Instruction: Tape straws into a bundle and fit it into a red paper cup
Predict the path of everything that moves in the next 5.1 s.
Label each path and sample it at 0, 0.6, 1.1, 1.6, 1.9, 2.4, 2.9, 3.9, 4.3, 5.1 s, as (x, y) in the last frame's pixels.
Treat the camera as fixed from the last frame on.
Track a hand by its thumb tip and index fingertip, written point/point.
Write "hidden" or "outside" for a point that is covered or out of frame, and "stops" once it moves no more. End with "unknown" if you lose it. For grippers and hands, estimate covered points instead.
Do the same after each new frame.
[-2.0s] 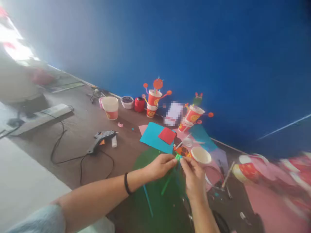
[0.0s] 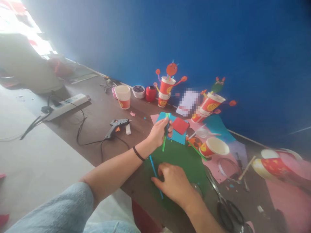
green straw bundle: (166, 132) (168, 139) (176, 149) (178, 154) (177, 155) (177, 153) (174, 145) (169, 142) (174, 148) (173, 154)
blue straw: (156, 176) (171, 168) (180, 146) (185, 147) (184, 148) (185, 148) (181, 141) (171, 135) (181, 138) (178, 145)
small roll of clear tape: (197, 190) hidden hidden hidden hidden hidden hidden (193, 135) (193, 145) (190, 144)
left hand: (169, 116)/(170, 123) (173, 124)/(175, 130) (181, 133)/(182, 139) (185, 139)/(186, 143) (181, 134)/(187, 139) (183, 136)/(185, 140) (180, 133)/(181, 136) (175, 131)/(177, 134) (189, 141)/(187, 143) (186, 144)/(183, 146)
right hand: (156, 177)/(160, 177) (172, 166)/(171, 165) (181, 150)/(178, 153) (177, 151)/(175, 158) (175, 152)/(172, 159) (173, 153)/(172, 160) (190, 151)/(188, 149) (194, 138)/(194, 134) (190, 154)/(194, 145) (189, 153)/(190, 147)

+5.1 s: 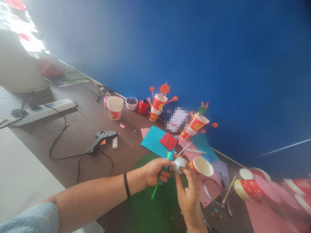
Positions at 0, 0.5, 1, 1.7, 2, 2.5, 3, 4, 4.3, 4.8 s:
green straw bundle: (161, 175) (161, 176) (161, 176) (162, 177) (162, 177) (162, 178) (162, 176) (163, 177) (165, 171) (170, 164)
blue straw: (167, 167) (167, 167) (166, 167) (167, 168) (167, 169) (167, 169) (167, 168) (168, 169) (172, 162) hidden
left hand: (175, 165)/(172, 166) (175, 167)/(173, 166) (175, 167)/(172, 167) (175, 170)/(172, 168) (175, 170)/(174, 168) (175, 170)/(173, 168) (175, 168)/(172, 168) (176, 171)/(174, 169) (181, 171)/(181, 170) (177, 173)/(176, 169)

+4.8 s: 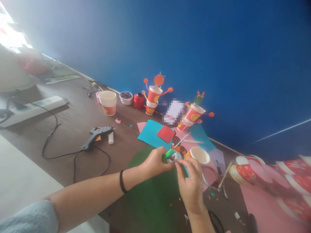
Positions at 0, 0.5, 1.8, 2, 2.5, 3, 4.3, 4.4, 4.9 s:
left hand: (174, 163)/(173, 160) (172, 166)/(167, 166) (169, 163)/(166, 162) (170, 163)/(168, 163) (170, 162)/(168, 163) (169, 162)/(167, 162) (170, 162)/(169, 159) (170, 162)/(169, 160) (168, 165)/(165, 165)

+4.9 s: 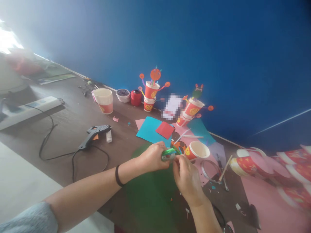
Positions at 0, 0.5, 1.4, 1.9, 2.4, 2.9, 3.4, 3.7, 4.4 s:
green straw bundle: (168, 153) (167, 151) (165, 148) (167, 150) (161, 159) (158, 163) (160, 163) (172, 155) (173, 156)
blue straw: hidden hidden hidden hidden (169, 153) (164, 159) (166, 160) (174, 156) hidden
small roll of clear tape: (172, 157) (172, 155) (170, 161) (172, 169) (175, 169) (181, 170) (184, 166) (184, 166) hidden
left hand: (167, 161)/(164, 161) (169, 159)/(165, 158) (171, 156)/(169, 156) (174, 159)/(172, 160) (178, 159)/(174, 160) (172, 150)/(177, 158) (172, 150)/(172, 157) (174, 156)/(170, 161) (172, 157)/(171, 162)
right hand: (176, 162)/(173, 161) (174, 163)/(174, 166) (177, 160)/(178, 152) (172, 161)/(172, 162) (176, 159)/(174, 161) (180, 157)/(177, 161) (184, 156)/(180, 158) (182, 158)/(179, 161) (178, 158)/(178, 161)

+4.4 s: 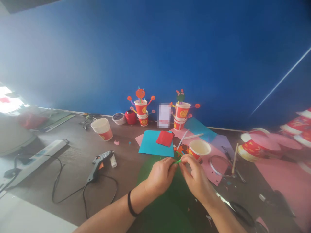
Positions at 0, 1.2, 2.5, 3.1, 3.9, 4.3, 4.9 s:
green straw bundle: (175, 162) (174, 162) (172, 170) (168, 176) (167, 176) (166, 177) (174, 170)
left hand: (175, 164)/(176, 170) (173, 162)/(172, 171) (175, 161)/(174, 174) (174, 165)/(172, 179) (175, 160)/(175, 174) stops
right hand: (181, 163)/(182, 166) (178, 163)/(178, 162) (179, 168)/(176, 162) (177, 174)/(174, 165) (180, 168)/(178, 160) (180, 170)/(175, 161) (180, 169)/(177, 165)

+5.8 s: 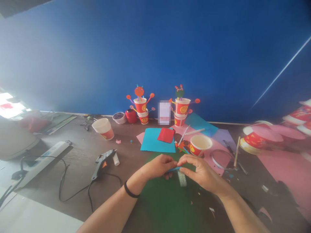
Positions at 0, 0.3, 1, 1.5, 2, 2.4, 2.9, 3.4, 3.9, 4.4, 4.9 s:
green straw bundle: (173, 170) (176, 164) (174, 169) (176, 166) (182, 168) (173, 172) (169, 169) (172, 167) (176, 168) stops
blue straw: (173, 170) (173, 171) (173, 173) (178, 172) (182, 170) (172, 176) (169, 173) hidden hidden hidden hidden
small roll of clear tape: (182, 179) (182, 173) (186, 173) (185, 175) (190, 174) (184, 170) (178, 165) (182, 171) (184, 175) (186, 178) (186, 180)
green straw: hidden hidden hidden hidden (193, 160) (193, 160) (191, 156) (200, 151) (192, 155) (192, 156) (189, 157)
left hand: (178, 162)/(175, 170) (178, 160)/(178, 160) (181, 164)/(177, 171) (181, 170)/(178, 170) (187, 167)/(182, 173) (180, 163)/(178, 172) (173, 159)/(172, 168) (176, 165)/(174, 173) (178, 169)/(176, 176) (178, 170)/(176, 178) (178, 168)/(176, 172)
right hand: (181, 168)/(179, 168) (182, 164)/(179, 162) (183, 164)/(180, 159) (181, 164)/(183, 168) (200, 147)/(215, 131) (201, 146)/(215, 131) (197, 160)/(196, 160) (189, 159)/(189, 161) (185, 162)/(184, 163) (184, 163)/(182, 167) (183, 163)/(178, 164)

